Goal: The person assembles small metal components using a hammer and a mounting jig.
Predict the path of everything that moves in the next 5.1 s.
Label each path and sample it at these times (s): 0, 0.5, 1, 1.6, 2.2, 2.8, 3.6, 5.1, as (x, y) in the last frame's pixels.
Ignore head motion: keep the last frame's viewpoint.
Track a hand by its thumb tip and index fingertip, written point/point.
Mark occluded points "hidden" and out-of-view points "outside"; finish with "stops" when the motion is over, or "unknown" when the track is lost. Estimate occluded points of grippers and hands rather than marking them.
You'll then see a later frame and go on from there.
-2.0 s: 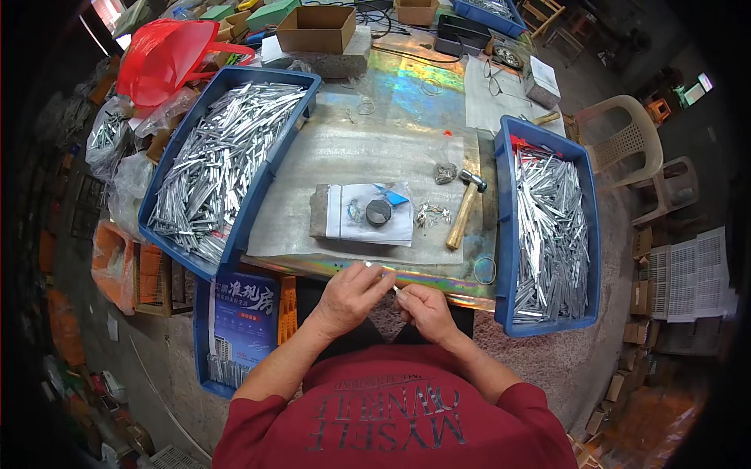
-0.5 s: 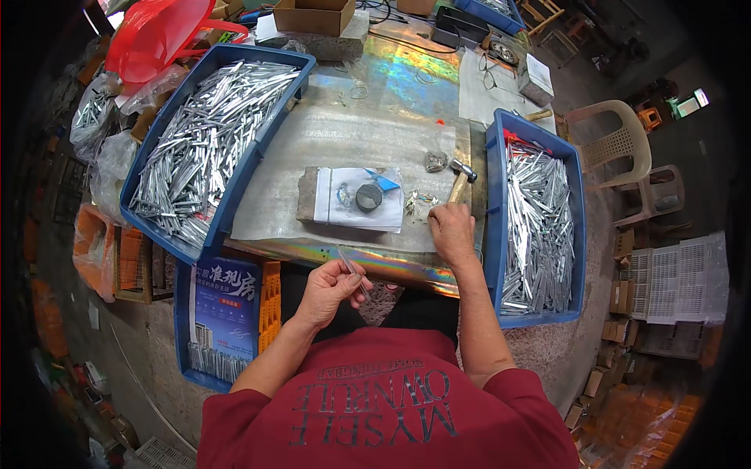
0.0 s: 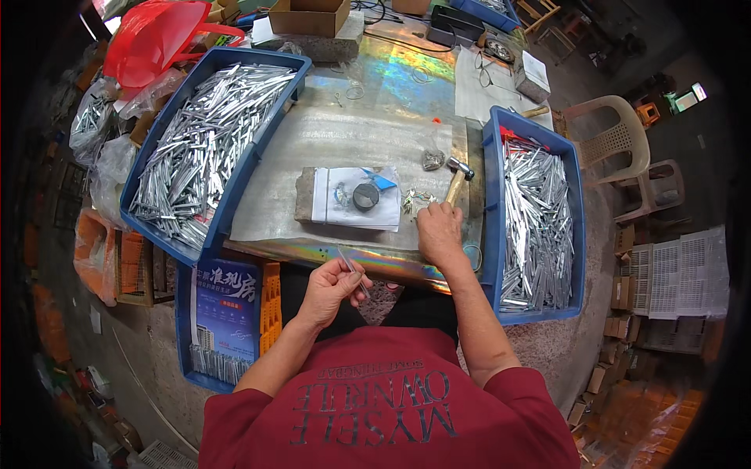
thin silver metal strip: (353, 272) (351, 272) (360, 258) (369, 259) (367, 256) (352, 246) (344, 250) (347, 240)
left hand: (357, 272)/(360, 269) (354, 271)/(359, 268) (364, 258)/(369, 256) (375, 262)/(378, 262) (373, 257)/(374, 259) (353, 242)/(356, 243) (353, 253)/(356, 247) (353, 240)/(354, 237)
right hand: (427, 224)/(427, 221) (435, 214)/(437, 210) (409, 238)/(408, 240) (384, 257)/(384, 258) (386, 258)/(385, 261) (384, 259)/(385, 273) (382, 260)/(380, 270) (389, 255)/(385, 261)

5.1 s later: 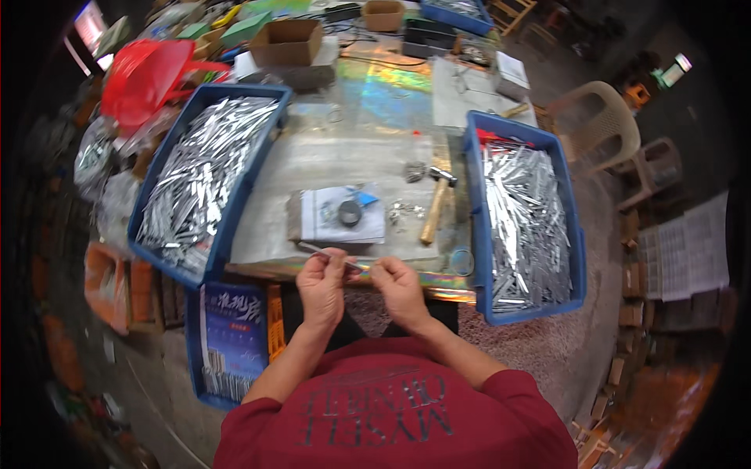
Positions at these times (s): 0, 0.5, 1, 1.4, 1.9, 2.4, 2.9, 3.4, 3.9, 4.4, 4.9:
wooden-handled hammer: (437, 205) (437, 205) (437, 205) (437, 205) (437, 205) (437, 205) (437, 205) (437, 205) (436, 200) (433, 202) (393, 198)
thin silver metal strip: (332, 256) (336, 257) (324, 225) (330, 206) (334, 206) (347, 208) (347, 204) (354, 213) (361, 223) stops
left hand: (337, 255)/(339, 252) (341, 256)/(344, 253) (327, 222)/(331, 222) (332, 204)/(335, 202) (334, 203)/(336, 202) (347, 208)/(344, 202) (348, 209)/(347, 203) (345, 209)/(346, 203) (351, 211)/(349, 206) stops
right hand: (374, 266)/(371, 273) (371, 262)/(370, 270) (384, 259)/(373, 269) (390, 267)/(380, 277) (390, 269)/(380, 280) (391, 215)/(381, 222) (343, 207)/(342, 200) (351, 238)/(348, 220) (431, 211)/(445, 195) (431, 222)/(429, 210) (408, 243)/(407, 197)

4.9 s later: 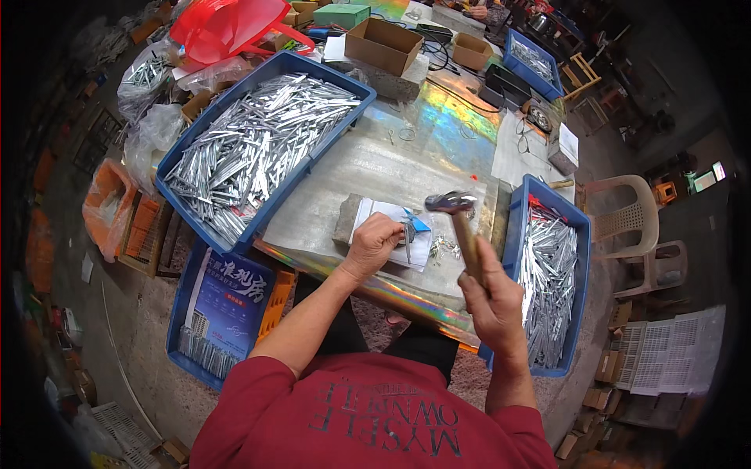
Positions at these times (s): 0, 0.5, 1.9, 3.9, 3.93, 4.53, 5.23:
wooden-handled hammer: (465, 238) (495, 234) (483, 262) stops
thin silver metal strip: (407, 244) (409, 244) (407, 249) (324, 213) stops
left hand: (403, 233)/(402, 228) (403, 234)/(402, 231) (407, 247)/(409, 247) (246, 191)/(237, 191) stops
right hand: (463, 282)/(477, 242) (478, 283)/(495, 239) (420, 267)/(429, 247) (452, 280)/(443, 277) (453, 279)/(444, 276) (414, 206)/(415, 197) (456, 215)/(460, 202)

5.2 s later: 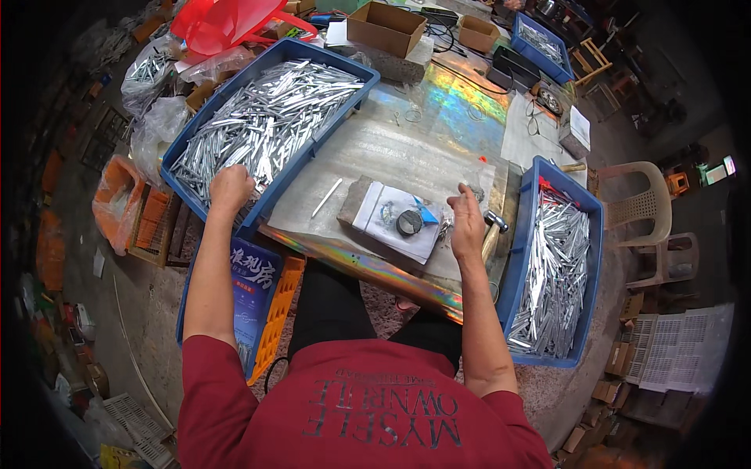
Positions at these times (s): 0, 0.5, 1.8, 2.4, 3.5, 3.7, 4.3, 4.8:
thin silver metal strip: hidden hidden (409, 279) (391, 273) (391, 245) stops
left hand: (249, 177)/(244, 178) (278, 197)/(282, 201) (403, 294)/(406, 298) (391, 289)/(396, 283) (397, 251)/(402, 250) (395, 248)/(401, 246) (396, 253)/(402, 251) (397, 256)/(401, 253)
right hand: (460, 196)/(464, 183) (475, 242)/(466, 237) (423, 263)/(414, 266) (445, 247)/(448, 247) (422, 270)/(422, 260) (415, 273)/(420, 260) stops

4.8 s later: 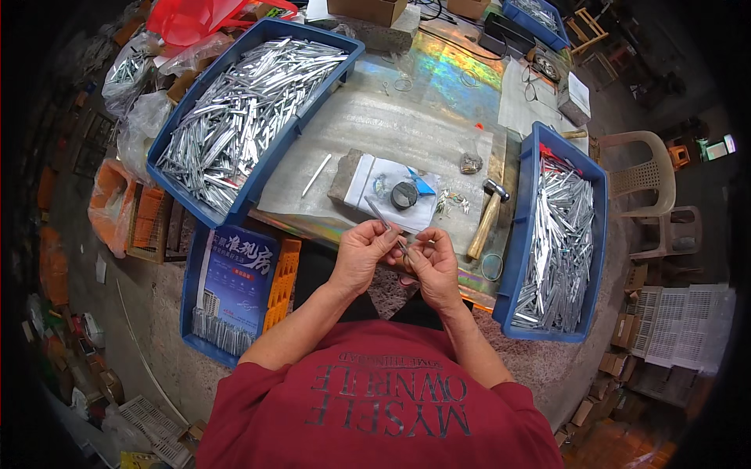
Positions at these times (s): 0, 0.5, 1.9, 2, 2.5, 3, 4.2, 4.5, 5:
wooden-handled hammer: (487, 219) (487, 219) (487, 219) (487, 219) (487, 219) (487, 219) (454, 205) (440, 218) (460, 206)
thin silver metal strip: (386, 226) (384, 225) (405, 190) (405, 192) (405, 198) (405, 204) (413, 206) (418, 215) (418, 206)
left hand: (394, 231)/(398, 229) (392, 232)/(396, 231) (405, 191)/(404, 186) (404, 192)/(403, 187) (402, 189)/(401, 188) (402, 191)/(400, 187) (403, 194)/(403, 190) stops
right hand: (411, 251)/(418, 237) (409, 246)/(420, 232) (431, 189)/(431, 178) (410, 185)/(412, 170) (406, 208)/(406, 196) (431, 219)/(443, 198) (461, 245)/(468, 201) (451, 240)/(454, 204) (463, 236)/(471, 201)

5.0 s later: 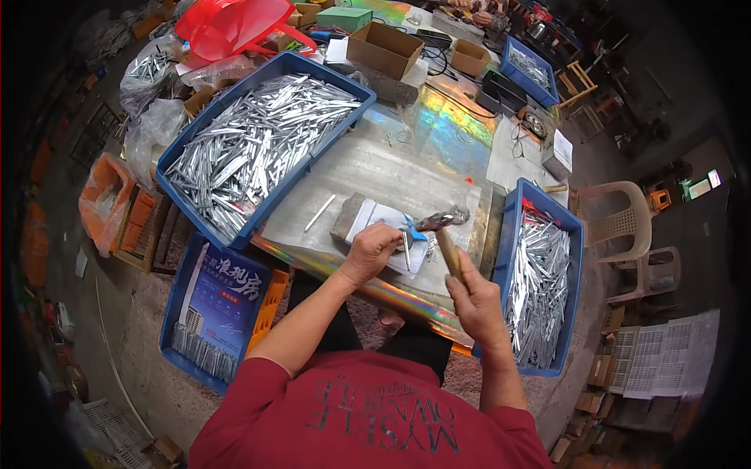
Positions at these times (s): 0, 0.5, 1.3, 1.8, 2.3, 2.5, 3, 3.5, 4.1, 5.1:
wooden-handled hammer: (448, 251) (470, 261) stops
thin silver metal strip: (406, 250) (401, 248) (401, 255) (404, 280) (367, 248) (354, 236) (324, 208) (319, 214) stops
left hand: (400, 238)/(400, 235) (398, 237)/(396, 234) (396, 252)/(396, 250) (401, 281)/(402, 275) (370, 259)/(369, 257) (318, 217)/(314, 217) (307, 212)/(299, 213) (244, 192)/(241, 189) (264, 200)/(263, 202) (392, 304)/(393, 307)
right hand: (450, 278)/(459, 247) (468, 262)/(464, 261) (433, 271)/(447, 253) (409, 279)/(414, 276) (426, 265)/(415, 256) (433, 271)/(424, 264) (433, 272)/(423, 271) (427, 276)/(418, 276) (425, 281)/(415, 282) (407, 276)/(397, 280)

